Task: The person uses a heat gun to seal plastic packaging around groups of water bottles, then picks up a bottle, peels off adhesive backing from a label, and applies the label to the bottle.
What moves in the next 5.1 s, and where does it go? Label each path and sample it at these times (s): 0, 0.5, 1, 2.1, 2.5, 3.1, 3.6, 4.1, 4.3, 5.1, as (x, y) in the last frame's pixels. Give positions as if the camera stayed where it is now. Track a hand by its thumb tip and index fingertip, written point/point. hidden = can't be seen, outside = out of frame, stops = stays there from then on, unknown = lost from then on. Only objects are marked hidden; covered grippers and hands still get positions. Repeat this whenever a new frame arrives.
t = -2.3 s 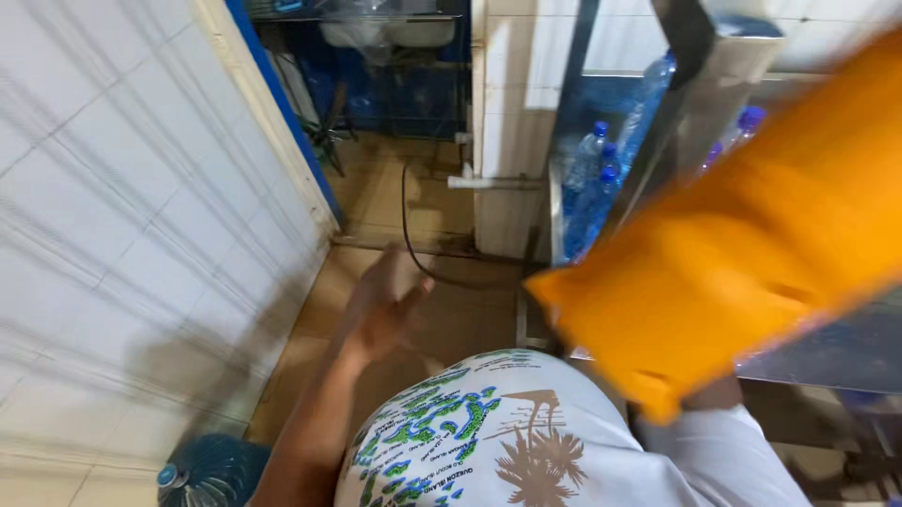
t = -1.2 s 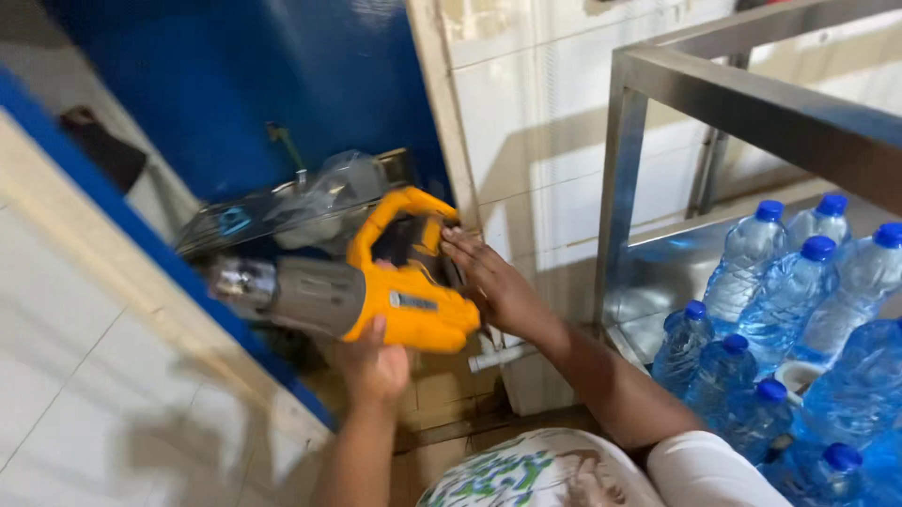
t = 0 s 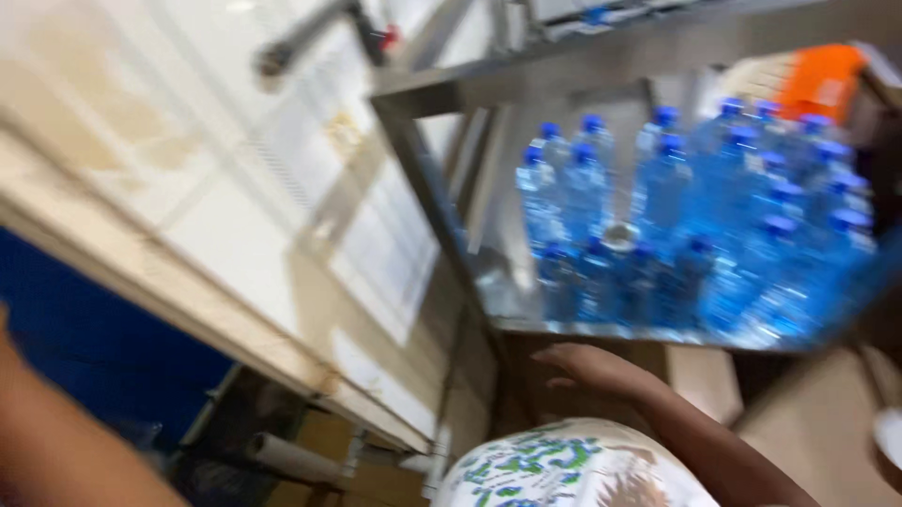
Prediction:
left hand: outside (675, 441)/(681, 431) outside outside outside outside outside outside outside outside
right hand: (550, 385)/(534, 358) (855, 482)/(837, 461) outside outside outside outside outside outside outside outside

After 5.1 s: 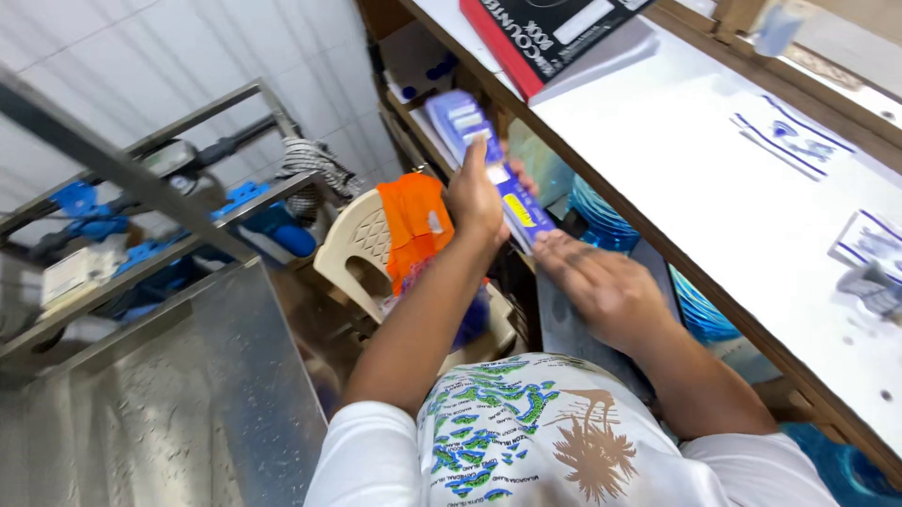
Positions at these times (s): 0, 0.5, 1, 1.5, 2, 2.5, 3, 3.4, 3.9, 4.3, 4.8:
thick stack of purple labels: (493, 172) (665, 114) hidden hidden hidden hidden hidden hidden hidden hidden hidden
few white-backed label strips: hidden (720, 195) (352, 303) outside outside outside stops
left hand: (481, 136)/(506, 149) (633, 54)/(609, 67) (379, 301)/(375, 279) (321, 492)/(307, 489) outside outside outside outside outside outside outside
right hand: (559, 275)/(529, 252) (774, 303)/(759, 280) (411, 293)/(397, 283) (342, 485)/(334, 476) outside outside outside outside outside outside outside

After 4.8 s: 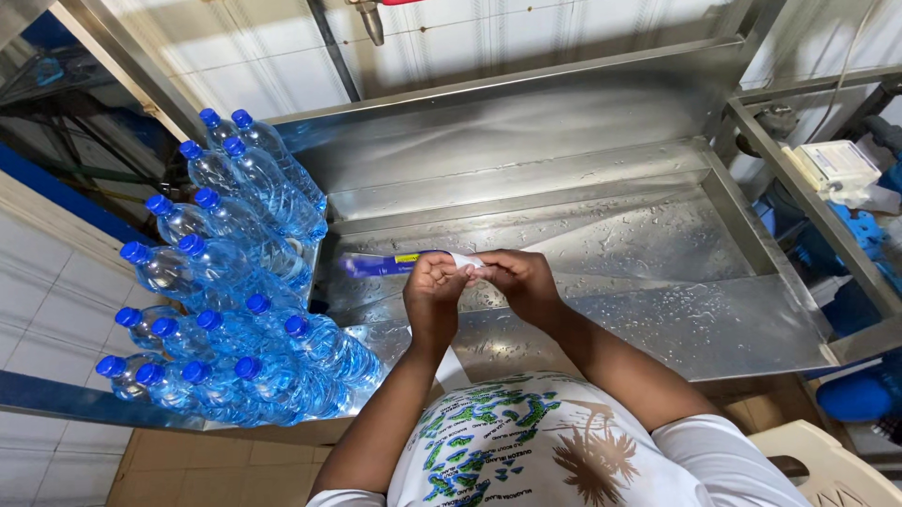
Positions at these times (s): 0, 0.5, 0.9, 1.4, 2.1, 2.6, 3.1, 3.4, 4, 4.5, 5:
purple bottle label: (402, 263) (470, 272) (414, 287) (464, 287) (569, 245) (573, 286) (545, 326) (543, 336) (528, 334) (531, 315) (534, 316)
white backing strip: hidden (484, 249) (496, 282) (498, 278) (502, 270) (502, 270) (502, 270) hidden hidden hidden hidden
water bottle with blue cap: (335, 349) (335, 349) (335, 349) (335, 349) (335, 349) (349, 341) (433, 248) (498, 240) (523, 256) (527, 247) (535, 250)
left hand: (471, 265)/(451, 260) (457, 295)/(461, 267) (402, 262)/(400, 247) (459, 258)/(447, 242) (357, 331)/(290, 351) (364, 327)/(312, 343) (413, 229)/(432, 222) (487, 229)/(506, 226) (520, 244)/(530, 232) (518, 230)/(529, 215) (524, 233)/(540, 217)
right hand: (473, 272)/(469, 261) (494, 241)/(491, 238) (495, 238)/(518, 245) (468, 289)/(478, 243) (581, 239)/(584, 238) (615, 247)/(618, 245) (614, 300)/(617, 288) (616, 325)/(625, 316) (600, 327)/(608, 320) (600, 311)/(609, 307) (606, 314)/(615, 310)

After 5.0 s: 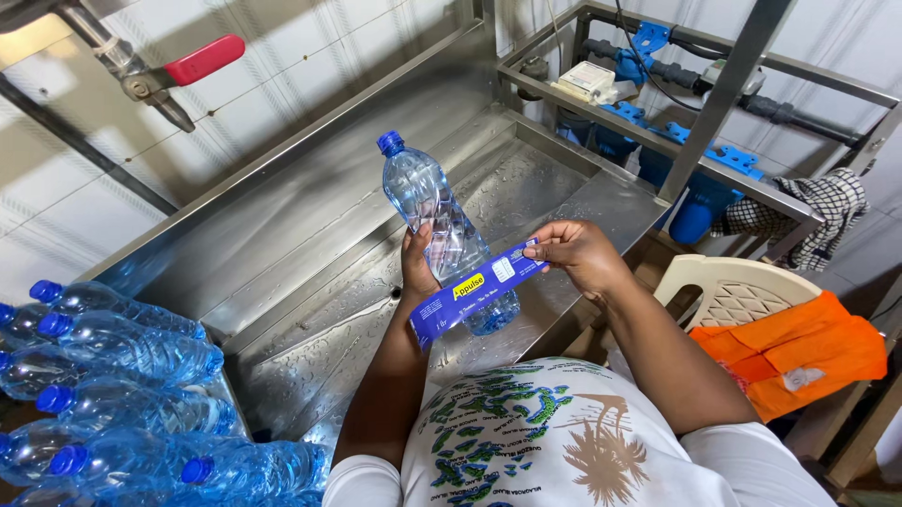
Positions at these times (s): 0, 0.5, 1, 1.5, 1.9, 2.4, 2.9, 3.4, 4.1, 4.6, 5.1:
purple bottle label: (475, 290) (482, 285) (482, 283) (487, 310) (531, 305) (528, 261) (482, 252) hidden hidden (241, 283) (241, 283)
water bottle with blue cap: (445, 234) (446, 233) (433, 238) (456, 249) (473, 231) (495, 213) (461, 183) (264, 245) (218, 264) stops
left hand: (425, 228)/(429, 210) (426, 227)/(431, 206) (419, 231)/(410, 211) (445, 237)/(448, 210) (494, 234)/(459, 202) (497, 199)/(474, 181) (476, 186)/(414, 186) (238, 255)/(242, 246) (226, 304)/(226, 300) (328, 336)/(305, 342) (359, 315)/(372, 323)
right hand: (526, 252)/(530, 245) (520, 253)/(522, 243) (526, 239)/(523, 210) (510, 235)/(475, 258) (504, 238)/(495, 244) (485, 204)/(473, 226) (482, 207)/(476, 177) (448, 284)/(446, 254) (455, 361)/(452, 358) (465, 423)/(463, 416) (433, 309)/(428, 303)

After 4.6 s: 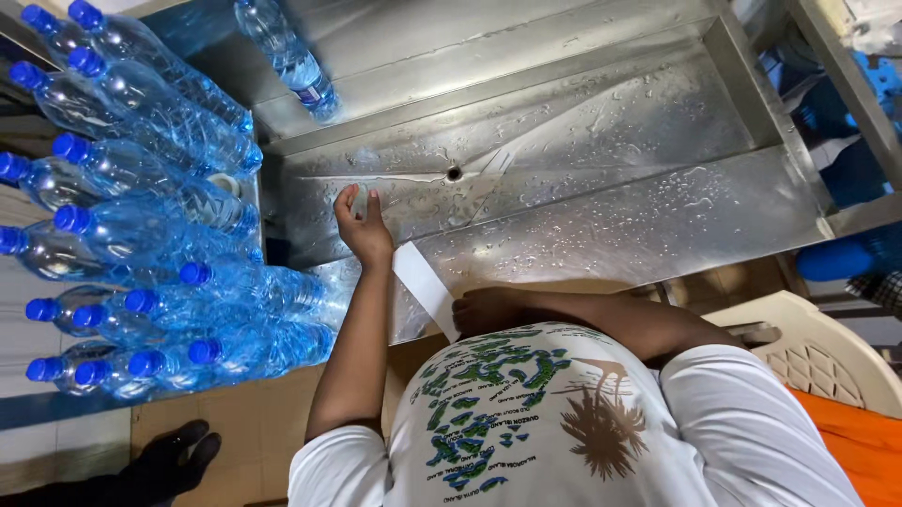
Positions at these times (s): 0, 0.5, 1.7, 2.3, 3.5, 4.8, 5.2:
purple bottle label: hidden (474, 209) (522, 208) (524, 220) (542, 216) (433, 206) (429, 195)
left hand: (374, 190)/(351, 187) (406, 196)/(416, 211) (532, 209)/(527, 214) (525, 221)/(526, 212) (531, 241)/(534, 233) (506, 222)/(512, 218) (505, 222)/(507, 219)
right hand: (464, 332)/(465, 325) (483, 229)/(482, 221) (510, 224)/(522, 194) (524, 222)/(521, 214) (556, 208)/(544, 203) (530, 224)/(508, 207) (524, 230)/(511, 221)

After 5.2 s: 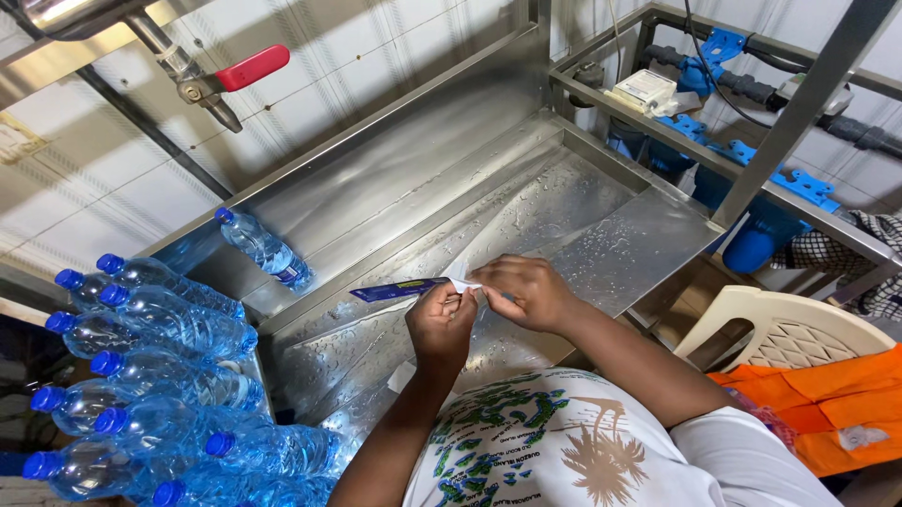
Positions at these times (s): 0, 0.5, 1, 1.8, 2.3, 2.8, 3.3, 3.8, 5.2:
purple bottle label: (404, 289) (412, 282) (483, 279) (455, 296) (458, 284) (443, 311) (457, 283) (417, 286) (501, 273)
white backing strip: hidden hidden (492, 244) (488, 326) (493, 325) (486, 333) stops
water bottle with blue cap: hidden hidden hidden outside outside outside outside outside (399, 250)
left hand: (469, 290)/(470, 288) (471, 290)/(474, 289) (475, 310)/(473, 313) (455, 310)/(454, 312) (423, 304)/(423, 309) (438, 305)/(442, 309) (313, 382)/(237, 422) (308, 424)/(295, 424) (365, 238)/(384, 228)
right hand: (483, 286)/(471, 283) (477, 286)/(473, 278) (509, 236)/(503, 239) (474, 265)/(463, 272) (513, 265)/(514, 271) (453, 313)/(444, 275) (472, 280)/(466, 269) (462, 266)/(461, 259) (545, 232)/(544, 222)

